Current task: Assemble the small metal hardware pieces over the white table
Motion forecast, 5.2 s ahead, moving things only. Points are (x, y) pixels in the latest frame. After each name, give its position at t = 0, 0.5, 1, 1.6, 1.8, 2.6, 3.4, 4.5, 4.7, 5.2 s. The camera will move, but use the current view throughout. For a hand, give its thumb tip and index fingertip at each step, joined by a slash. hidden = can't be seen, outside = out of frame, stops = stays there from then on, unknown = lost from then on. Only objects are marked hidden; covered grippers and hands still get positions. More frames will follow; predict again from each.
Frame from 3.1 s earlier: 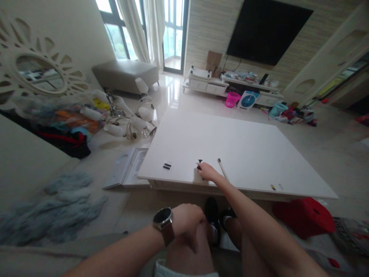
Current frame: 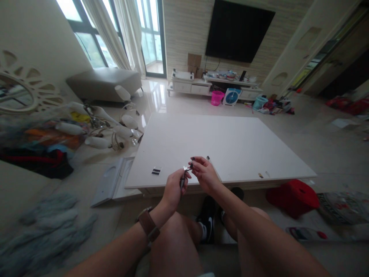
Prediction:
right hand: (191, 162)/(193, 159) (188, 166)/(187, 164) (191, 165)/(186, 164) (190, 163)/(186, 163) (190, 163)/(186, 163) (191, 164)/(187, 163) (191, 164)/(188, 164) (191, 164)/(188, 166) (191, 164)/(189, 167) (192, 165)/(191, 169)

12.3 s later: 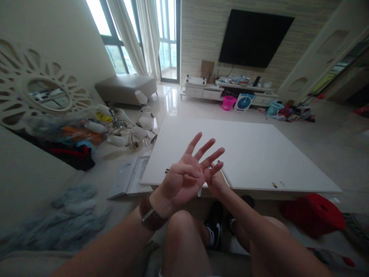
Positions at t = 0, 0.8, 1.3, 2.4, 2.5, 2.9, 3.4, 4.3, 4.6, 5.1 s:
left hand: (201, 168)/(206, 138) (182, 162)/(170, 166) (177, 159)/(164, 163) (206, 175)/(208, 178) (208, 174)/(209, 178) (208, 176)/(208, 179) (209, 177)/(208, 178) (203, 168)/(205, 179) (204, 166)/(204, 178) (206, 167)/(203, 179)
right hand: (202, 168)/(203, 165) (205, 165)/(207, 162) (204, 166)/(206, 164) (203, 167)/(205, 165) (203, 167)/(205, 165) (205, 164)/(204, 165) (208, 165)/(206, 165) (210, 166)/(203, 162) (210, 167)/(203, 161) (211, 169)/(204, 162)

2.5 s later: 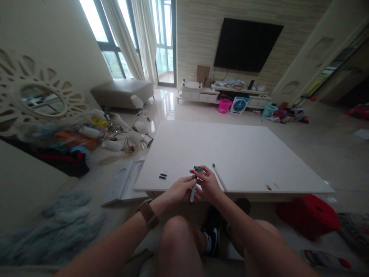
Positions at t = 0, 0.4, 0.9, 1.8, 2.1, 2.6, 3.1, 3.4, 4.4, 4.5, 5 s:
small black and metal head piece: (198, 169) (196, 171) (196, 172) (196, 171) (197, 170) (199, 171) (200, 172) (201, 173) (205, 177) stops
left hand: (199, 179)/(201, 182) (199, 181)/(200, 183) (200, 182)/(200, 183) (194, 173)/(196, 184) (195, 172)/(195, 183) (196, 173)/(194, 184) (197, 175)/(196, 188) (198, 176)/(197, 189) (200, 182)/(200, 194) stops
right hand: (195, 171)/(197, 169) (197, 169)/(196, 169) (199, 170)/(198, 170) (201, 171)/(194, 167) (201, 172)/(195, 166) (201, 174)/(196, 167) (204, 177)/(195, 167) (205, 179)/(195, 167) (209, 186)/(197, 172) stops

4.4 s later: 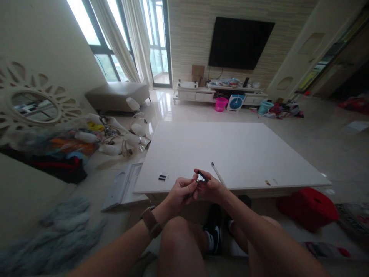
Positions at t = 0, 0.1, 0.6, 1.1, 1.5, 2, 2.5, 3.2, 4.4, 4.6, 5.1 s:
small black and metal head piece: (203, 176) (203, 176) (203, 176) (203, 176) (204, 175) (202, 173) (202, 172) (200, 171) stops
left hand: (198, 181)/(199, 194) (198, 181)/(199, 194) (197, 181)/(198, 195) (197, 181)/(199, 193) (199, 183)/(202, 192) (198, 180)/(200, 190) (196, 178)/(199, 188) (196, 176)/(198, 186) stops
right hand: (208, 185)/(195, 171) (208, 185)/(195, 171) (208, 185)/(195, 171) (207, 184)/(194, 171) (209, 182)/(195, 170) (206, 179)/(195, 170) (206, 179)/(195, 169) (204, 176)/(196, 166) (201, 174)/(196, 166) stops

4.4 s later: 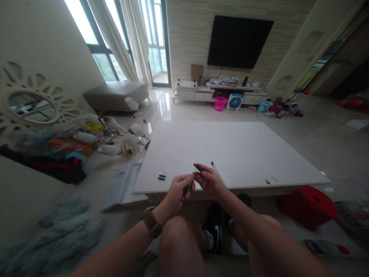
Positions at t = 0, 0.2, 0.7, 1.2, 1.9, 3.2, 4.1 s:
silver and black razor-like handle: (189, 187) (189, 187) (189, 186) (189, 186) (189, 186) (188, 185) (184, 178)
small black and metal head piece: (199, 168) (199, 169) (198, 168) (198, 169) (198, 169) (198, 170) (188, 168)
left hand: (194, 174)/(197, 182) (194, 173)/(198, 182) (195, 173)/(197, 183) (195, 174)/(195, 186) (195, 174)/(196, 185) (194, 173)/(199, 181) (193, 172)/(193, 176)
right hand: (201, 173)/(195, 165) (201, 173)/(195, 165) (199, 173)/(195, 165) (200, 173)/(195, 166) (200, 173)/(196, 167) (199, 174)/(197, 166) (192, 180)/(191, 170)

